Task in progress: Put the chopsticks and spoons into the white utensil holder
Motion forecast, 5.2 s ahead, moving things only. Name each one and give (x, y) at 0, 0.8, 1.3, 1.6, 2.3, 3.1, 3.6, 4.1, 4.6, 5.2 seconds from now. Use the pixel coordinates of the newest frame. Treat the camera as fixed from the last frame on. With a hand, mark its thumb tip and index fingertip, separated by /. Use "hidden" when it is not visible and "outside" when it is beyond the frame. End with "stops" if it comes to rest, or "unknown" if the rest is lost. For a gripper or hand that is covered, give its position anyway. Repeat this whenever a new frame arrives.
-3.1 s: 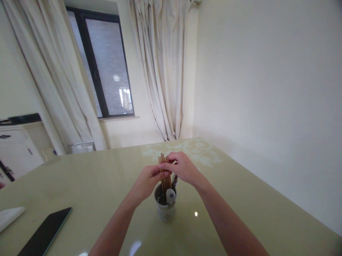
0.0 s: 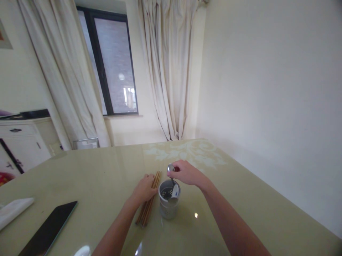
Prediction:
white utensil holder: (169, 201) (169, 201) (169, 201) (169, 201) (169, 201) (169, 201) (169, 201) (169, 201) (169, 201) (178, 210)
white ceramic spoon: (175, 192) (175, 192) (175, 192) (175, 192) (175, 192) (177, 197) (177, 186) (151, 168) (146, 179) (138, 187)
metal spoon: (172, 174) (152, 162) (143, 186) (140, 195) stops
metal spoon: (172, 201) (172, 201) (161, 196) (167, 183) (152, 168) (145, 182) hidden hidden hidden (125, 201)
left hand: (158, 189)/(156, 180) (149, 164)/(153, 170) (143, 183)/(142, 185) (145, 182)/(142, 185) (151, 167)/(152, 170) (141, 183)/(142, 184) (155, 164)/(156, 164) (154, 165)/(154, 167) (144, 177)/(145, 178) (158, 187)/(158, 186)
right hand: (168, 175)/(173, 178) (168, 162)/(172, 152) (166, 195)/(160, 200) (170, 185)/(169, 185) (173, 179)/(176, 172) (184, 187)/(178, 181) (186, 173)/(179, 171) (169, 169)/(169, 158) (168, 174)/(169, 165) (189, 190)/(177, 178)

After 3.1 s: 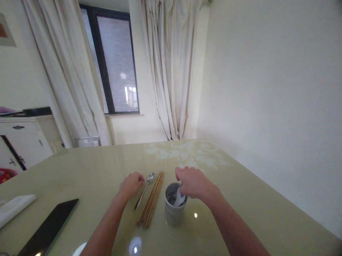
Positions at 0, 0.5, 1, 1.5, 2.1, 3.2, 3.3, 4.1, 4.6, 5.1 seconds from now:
white ceramic spoon: (180, 198) (180, 187) (153, 168) (147, 178) (141, 185) stops
metal spoon: (145, 181) hidden hidden hidden (126, 200) (126, 200) (126, 200) (126, 200) (126, 200) hidden
wooden chopstick: hidden hidden hidden hidden hidden hidden hidden (178, 166) (175, 180) (173, 182)
left hand: (141, 182)/(143, 183) (156, 163)/(157, 164) (155, 165)/(155, 167) (145, 177)/(146, 177) (159, 187)/(159, 186) (155, 197)/(154, 199) (155, 195)/(154, 198) (159, 182)/(160, 183) (158, 188)/(156, 190) (158, 180)/(155, 184)
right hand: (185, 187)/(179, 181) (187, 173)/(181, 171) (171, 168)/(170, 158) (169, 174)/(170, 165) (190, 191)/(178, 178) (183, 201)/(178, 177) (186, 194)/(179, 176) (175, 155)/(177, 161) (171, 167)/(174, 175) (171, 167)/(174, 179)

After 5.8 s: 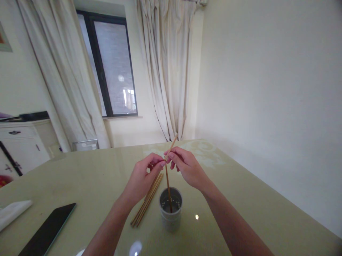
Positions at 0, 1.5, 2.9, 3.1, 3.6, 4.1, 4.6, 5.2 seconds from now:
wooden chopstick: (165, 157) (171, 183) hidden hidden hidden hidden hidden hidden
wooden chopstick: hidden hidden hidden (149, 183) (173, 162) (176, 177) (174, 182) hidden
right hand: (168, 154)/(165, 158) (172, 175)/(174, 184) (169, 175)/(175, 183) (170, 167)/(178, 177) (176, 150)/(177, 158) (176, 167)/(177, 175) (173, 177)/(176, 185) (174, 177)/(180, 186)

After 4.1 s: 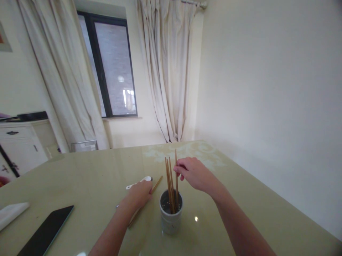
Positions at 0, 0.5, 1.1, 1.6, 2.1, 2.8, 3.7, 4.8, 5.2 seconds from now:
wooden chopstick: hidden (149, 193) (150, 190) (151, 190) (147, 195) (175, 166) hidden hidden hidden
wooden chopstick: hidden hidden hidden hidden hidden (143, 199) (150, 171) (176, 182) hidden
left hand: (147, 196)/(150, 194) (148, 195)/(149, 193) (148, 195)/(148, 193) (148, 195)/(148, 192) (149, 185)/(150, 186) (152, 180)/(152, 184) (153, 173)/(151, 177) (140, 183)/(142, 182) (140, 182)/(141, 183)
right hand: (176, 168)/(177, 177) (173, 179)/(176, 187) (174, 179)/(180, 188) (174, 178)/(180, 187) (176, 162)/(181, 172) (176, 155)/(175, 160) (167, 158)/(169, 166) (173, 166)/(179, 178) (176, 169)/(182, 181)

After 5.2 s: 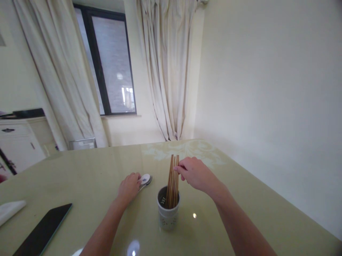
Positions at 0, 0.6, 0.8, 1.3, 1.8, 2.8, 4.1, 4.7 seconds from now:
white ceramic spoon: (144, 179) (144, 167) (156, 159) (170, 181) (167, 202) stops
metal spoon: (137, 193) (137, 193) (137, 193) (137, 193) (146, 185) (164, 175) (163, 182) (157, 188)
metal spoon: (130, 195) (130, 195) (130, 195) hidden hidden hidden (142, 187) (170, 167)
left hand: (139, 180)/(140, 181) (142, 167)/(141, 170) (156, 160)/(154, 161) (145, 175)/(146, 180) (140, 185)/(140, 187) (168, 167)/(165, 169) (142, 184)/(142, 186) (170, 173)/(166, 176)
right hand: (175, 167)/(182, 179) (176, 165)/(183, 178) (170, 157)/(173, 162) (174, 168)/(176, 174) (169, 192)/(172, 196) (172, 157)/(169, 157) (162, 176)/(160, 181) (173, 154)/(169, 157)

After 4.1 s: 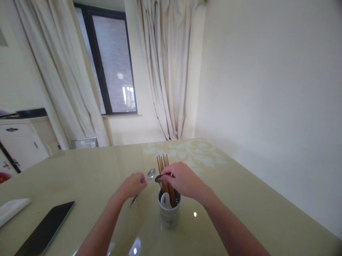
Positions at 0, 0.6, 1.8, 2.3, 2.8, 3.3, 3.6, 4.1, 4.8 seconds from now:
white utensil holder: (169, 210) (169, 210) (169, 210) (170, 206) (192, 183) (207, 174) (209, 178) (209, 178) (206, 176)
bundle of wooden chopsticks: (167, 183) (167, 183) (167, 183) (165, 180) (191, 162) (208, 155) stops
white ceramic spoon: (166, 201) (166, 201) (166, 201) (165, 197) (188, 175) (203, 166) (205, 168) (205, 168) (202, 166)
metal spoon: (163, 181) (157, 187) (157, 187) (158, 183) (183, 169) (199, 157) stops
metal spoon: (143, 186) (171, 166) (175, 180) (174, 178) (198, 167) (215, 162) (217, 164) (217, 164) (214, 163)
left hand: (143, 183)/(143, 184) (170, 172)/(166, 175) (144, 167)/(140, 181) (146, 190)/(146, 199) (145, 190)/(145, 198) (146, 191)/(145, 199) (146, 192)/(146, 199) (160, 205)/(154, 220) (155, 200)/(157, 200)
right hand: (163, 175)/(161, 180) (173, 153)/(169, 156) (193, 179)/(183, 183) (163, 217)/(169, 184) (186, 187)/(191, 175) (201, 175)/(208, 168) (203, 174)/(218, 163) (174, 204)/(175, 209) (203, 175)/(209, 170)

